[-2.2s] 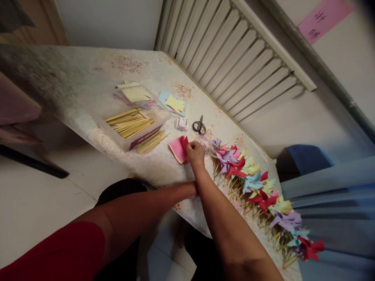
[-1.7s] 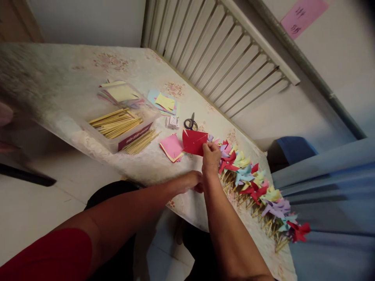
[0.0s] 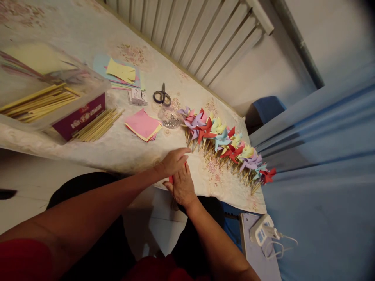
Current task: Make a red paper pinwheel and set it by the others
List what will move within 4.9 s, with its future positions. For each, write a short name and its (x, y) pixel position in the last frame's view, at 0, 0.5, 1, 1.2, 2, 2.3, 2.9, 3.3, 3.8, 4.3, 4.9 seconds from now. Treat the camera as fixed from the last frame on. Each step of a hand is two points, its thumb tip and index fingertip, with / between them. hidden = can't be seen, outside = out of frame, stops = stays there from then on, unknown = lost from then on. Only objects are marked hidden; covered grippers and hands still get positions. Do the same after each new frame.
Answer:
left hand: (186, 156)/(191, 152) (189, 168)/(192, 159) (188, 166)/(190, 156) (184, 160)/(187, 152) (179, 162)/(185, 154) (178, 162)/(185, 154) (179, 163)/(184, 156) stops
right hand: (165, 182)/(170, 164) (163, 182)/(169, 164) (161, 183)/(171, 162) (160, 184)/(173, 162) (166, 180)/(175, 159) (170, 176)/(179, 157) (172, 174)/(182, 157) (172, 173)/(182, 156) (171, 173)/(182, 156) (172, 173)/(182, 158) (167, 186)/(176, 167)

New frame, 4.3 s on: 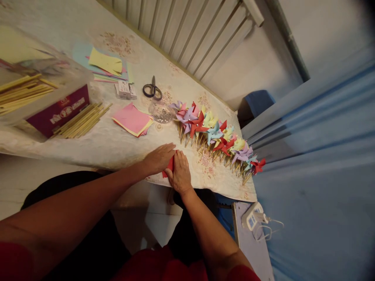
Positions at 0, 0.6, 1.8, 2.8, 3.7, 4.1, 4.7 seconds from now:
left hand: (170, 157)/(176, 152) (170, 158)/(175, 152) (168, 170)/(171, 160) (168, 170)/(173, 160) (167, 170)/(173, 161) (168, 171)/(173, 160) (168, 170)/(170, 157)
right hand: (165, 168)/(174, 153) (161, 182)/(169, 162) (168, 193)/(171, 176) (170, 184)/(177, 168) (164, 183)/(172, 166) (167, 184)/(175, 168) (161, 180)/(168, 162)

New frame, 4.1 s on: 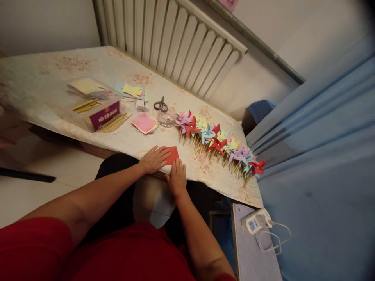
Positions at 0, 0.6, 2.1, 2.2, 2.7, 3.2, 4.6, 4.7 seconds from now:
right hand: (166, 174)/(173, 161) (162, 170)/(168, 156) (160, 171)/(167, 155) (160, 172)/(167, 156) (160, 176)/(165, 158) (160, 177)/(163, 160) (161, 182)/(159, 167) (162, 180)/(160, 167)

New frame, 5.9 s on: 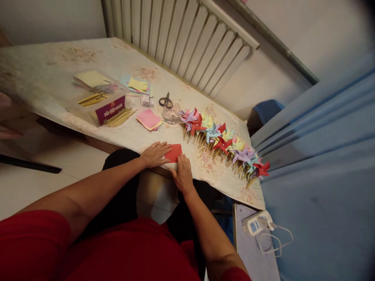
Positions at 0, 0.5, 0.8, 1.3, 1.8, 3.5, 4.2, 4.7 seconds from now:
red paper square: (173, 153) (173, 153) (173, 153) (173, 153) (173, 153) (169, 155) (165, 165) (166, 163)
left hand: (169, 160)/(171, 149) (169, 160)/(172, 149) (170, 160)/(172, 149) (171, 160)/(173, 149) (169, 158)/(171, 147) (164, 166)/(164, 168) (163, 168)/(164, 166) (165, 165)/(167, 162)
right hand: (170, 169)/(177, 156) (164, 161)/(171, 149) (167, 158)/(173, 148) (167, 156)/(174, 146) (182, 155)/(183, 148) (179, 163)/(178, 160) (168, 174)/(168, 172) (171, 178)/(168, 174)

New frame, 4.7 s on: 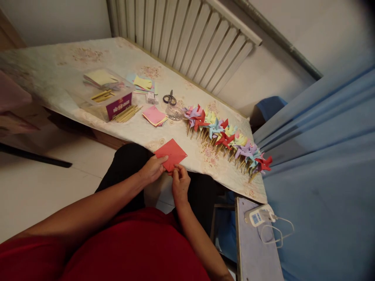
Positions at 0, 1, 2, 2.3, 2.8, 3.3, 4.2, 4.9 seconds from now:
red paper square: (171, 155) (177, 158) (178, 160) (178, 160) (178, 160) (177, 161) (182, 170) (185, 164)
left hand: (170, 157)/(172, 154) (177, 162)/(178, 163) (177, 166)/(174, 171) (178, 165)/(173, 170) (177, 166)/(171, 170) (177, 164)/(175, 166) (179, 173)/(181, 171) (180, 164)/(180, 163)
right hand: (176, 170)/(173, 166) (180, 167)/(178, 169) (179, 166)/(177, 171) (179, 166)/(177, 171) (179, 166)/(176, 171) (192, 165)/(193, 165) (183, 169)/(181, 166) (185, 163)/(185, 160)

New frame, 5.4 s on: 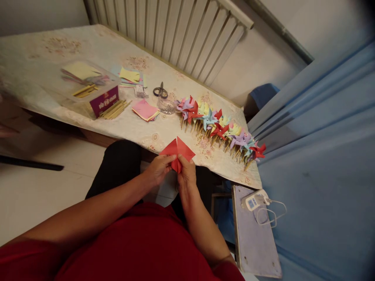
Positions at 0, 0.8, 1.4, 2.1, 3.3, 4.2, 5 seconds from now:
right hand: (179, 154)/(181, 150) (182, 155)/(182, 152) (181, 155)/(181, 152) (178, 157)/(180, 153) (178, 157)/(179, 153) (182, 170)/(179, 164) (179, 162)/(178, 168)

